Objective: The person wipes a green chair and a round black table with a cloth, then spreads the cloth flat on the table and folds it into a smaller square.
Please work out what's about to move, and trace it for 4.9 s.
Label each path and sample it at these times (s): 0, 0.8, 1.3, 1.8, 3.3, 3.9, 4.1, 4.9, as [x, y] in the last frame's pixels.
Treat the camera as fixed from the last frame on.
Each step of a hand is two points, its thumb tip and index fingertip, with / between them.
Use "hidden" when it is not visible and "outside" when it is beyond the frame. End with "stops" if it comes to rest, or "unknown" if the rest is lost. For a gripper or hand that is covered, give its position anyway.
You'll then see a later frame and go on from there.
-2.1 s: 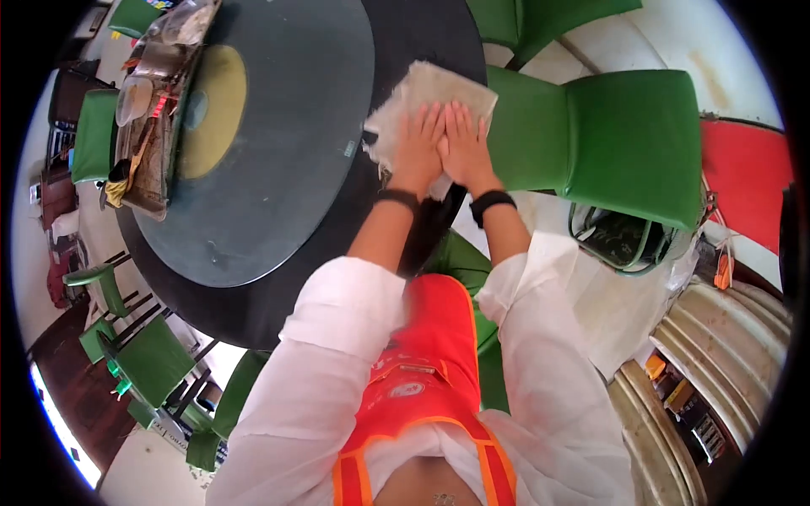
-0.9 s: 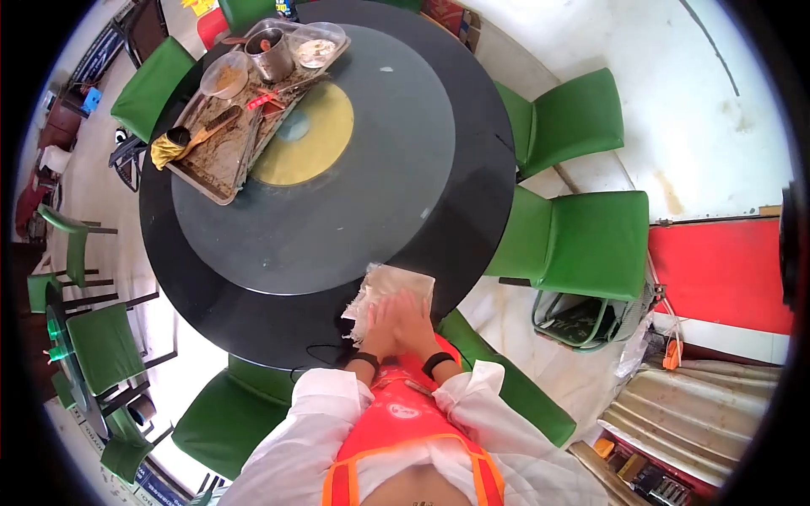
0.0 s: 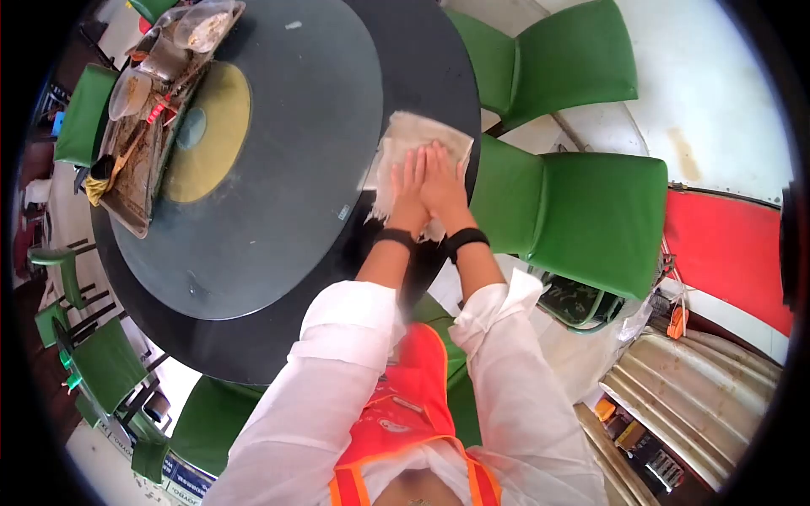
frayed beige cloth: [420, 167] [376, 228] [247, 307] [213, 318] [224, 352] [230, 348] [227, 350] [210, 349]
right hand: [426, 174]/[428, 148] [385, 239]/[380, 209] [257, 323]/[239, 301] [227, 329]/[208, 311] [185, 365]/[181, 351] [271, 381]/[266, 352] [309, 379]/[289, 357] [310, 374]/[298, 345]

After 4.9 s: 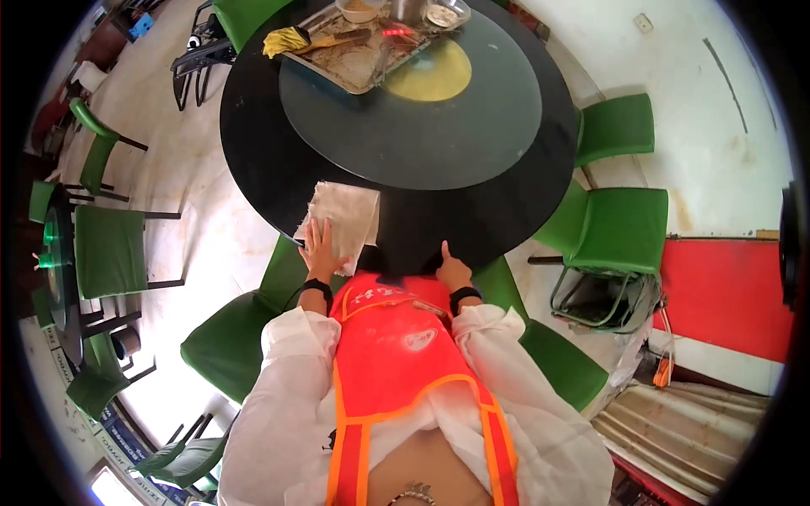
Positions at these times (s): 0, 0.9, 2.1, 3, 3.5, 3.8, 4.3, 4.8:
right hand: [443, 269]/[444, 238] [442, 279]/[435, 256] [437, 281]/[431, 256] [450, 266]/[454, 236] [437, 280]/[438, 250] [462, 282]/[460, 253] [482, 272]/[480, 248] [455, 277]/[451, 255]

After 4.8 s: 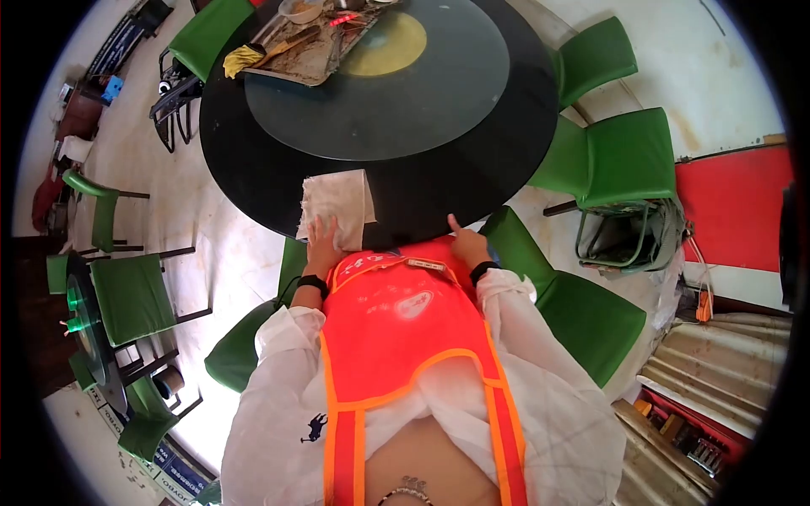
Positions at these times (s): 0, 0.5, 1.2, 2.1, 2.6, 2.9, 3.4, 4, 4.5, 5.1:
frayed beige cloth: [337, 207] [338, 208] [338, 209] [407, 213] [438, 211] [453, 203] [473, 172] [505, 121] [511, 118] [437, 199]
left hand: [348, 251]/[335, 216] [341, 251]/[334, 218] [345, 233]/[330, 214] [432, 233]/[413, 192] [450, 223]/[453, 194] [463, 219]/[466, 181] [485, 175]/[485, 148] [520, 122]/[514, 103] [521, 121]/[521, 99] [449, 225]/[448, 183]
right hand: [457, 238]/[448, 216] [469, 238]/[472, 208] [446, 245]/[437, 217] [447, 232]/[439, 208] [453, 238]/[456, 213] [463, 225]/[470, 202] [481, 205]/[487, 173] [511, 149]/[517, 120] [515, 148]/[523, 117] [456, 236]/[445, 200]

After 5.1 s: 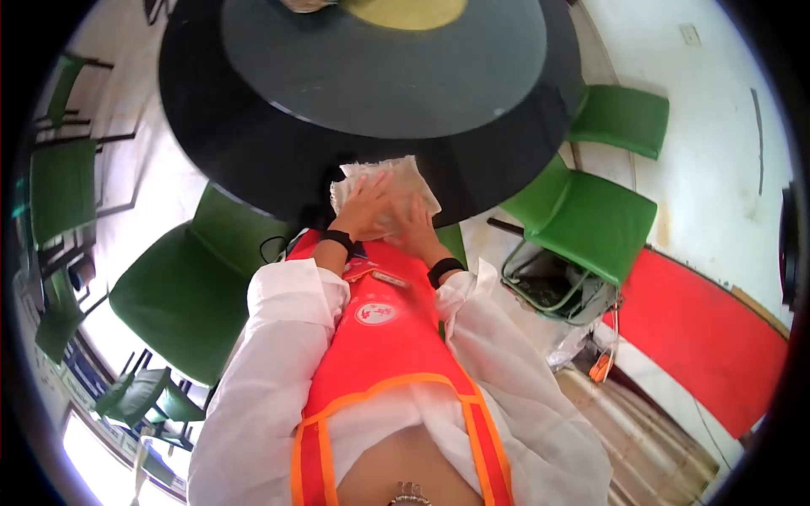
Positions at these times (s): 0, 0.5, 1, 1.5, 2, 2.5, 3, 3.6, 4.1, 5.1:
frayed beige cloth: [383, 196] [288, 192] [396, 201] [397, 200] [382, 186] [350, 201] [383, 195] [373, 192] [372, 185] [354, 184]
left hand: [383, 230]/[403, 187] [287, 223]/[284, 180] [387, 217]/[407, 201] [362, 198]/[356, 183] [380, 194]/[374, 197] [369, 215]/[361, 220] [307, 184]/[300, 188] [319, 199]/[321, 171] [333, 218]/[340, 202] [335, 221]/[346, 206]
right hand: [387, 241]/[392, 200] [283, 222]/[282, 196] [401, 219]/[419, 198] [383, 202]/[396, 189] [363, 201]/[374, 167] [345, 223]/[342, 200] [426, 222]/[428, 198] [417, 210]/[421, 194] [404, 241]/[396, 214] [367, 236]/[352, 214]

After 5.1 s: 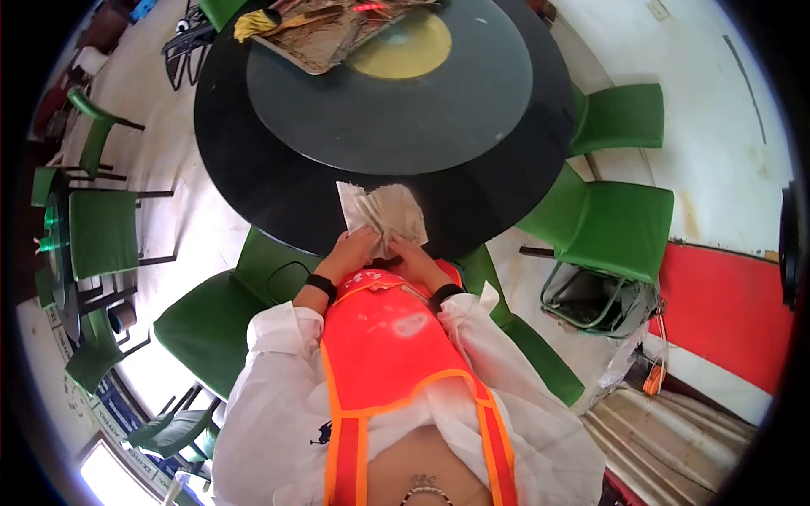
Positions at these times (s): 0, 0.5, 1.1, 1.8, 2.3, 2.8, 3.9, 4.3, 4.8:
frayed beige cloth: [382, 218] [447, 223] [341, 214] [411, 232] [329, 218] [358, 216] [410, 225] [456, 209] [535, 150]
left hand: [369, 252]/[377, 238] [431, 245]/[443, 233] [331, 251]/[332, 231] [389, 249]/[395, 247] [312, 247]/[315, 228] [329, 234]/[337, 214] [381, 245]/[402, 229] [439, 228]/[447, 217] [534, 168]/[540, 151]
right hand: [399, 263]/[384, 245] [461, 252]/[466, 225] [357, 254]/[343, 234] [412, 276]/[412, 262] [345, 260]/[336, 245] [388, 262]/[385, 245] [426, 258]/[436, 240] [465, 232]/[478, 217] [526, 171]/[539, 160]

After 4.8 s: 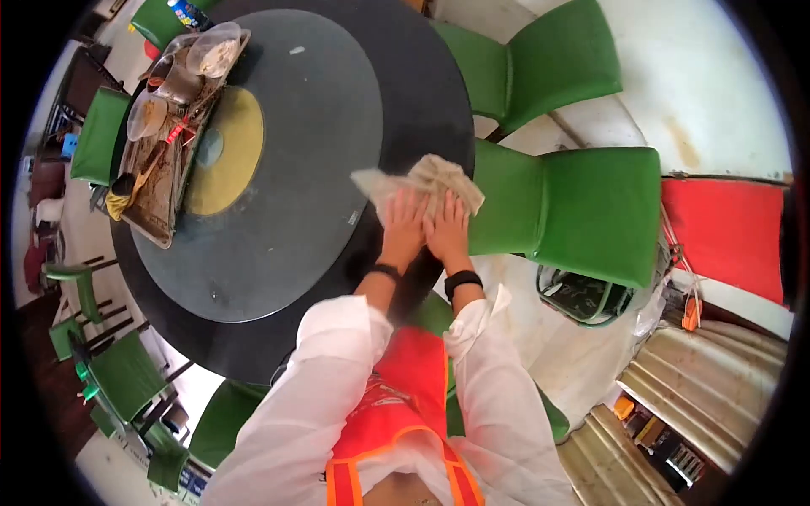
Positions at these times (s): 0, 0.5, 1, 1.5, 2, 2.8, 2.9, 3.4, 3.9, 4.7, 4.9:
frayed beige cloth: [421, 192] [432, 147] [417, 241] [330, 324] [269, 346] [272, 350] [275, 351] [286, 358] stops
left hand: [426, 222]/[426, 195] [436, 178]/[436, 152] [418, 302]/[410, 270] [317, 366]/[315, 345] [267, 381]/[264, 366] [255, 371]/[244, 356] [259, 372]/[252, 359] [266, 369]/[266, 364] [261, 371]/[249, 355] [264, 373]/[254, 357] [264, 374]/[257, 358]
right hand: [421, 225]/[436, 199] [436, 176]/[450, 153] [418, 290]/[423, 258] [341, 346]/[336, 327] [293, 368]/[286, 357] [301, 363]/[298, 346] [305, 368]/[304, 351] [317, 373]/[318, 362] [318, 376]/[316, 360] [322, 374]/[319, 359] [326, 375]/[320, 355]

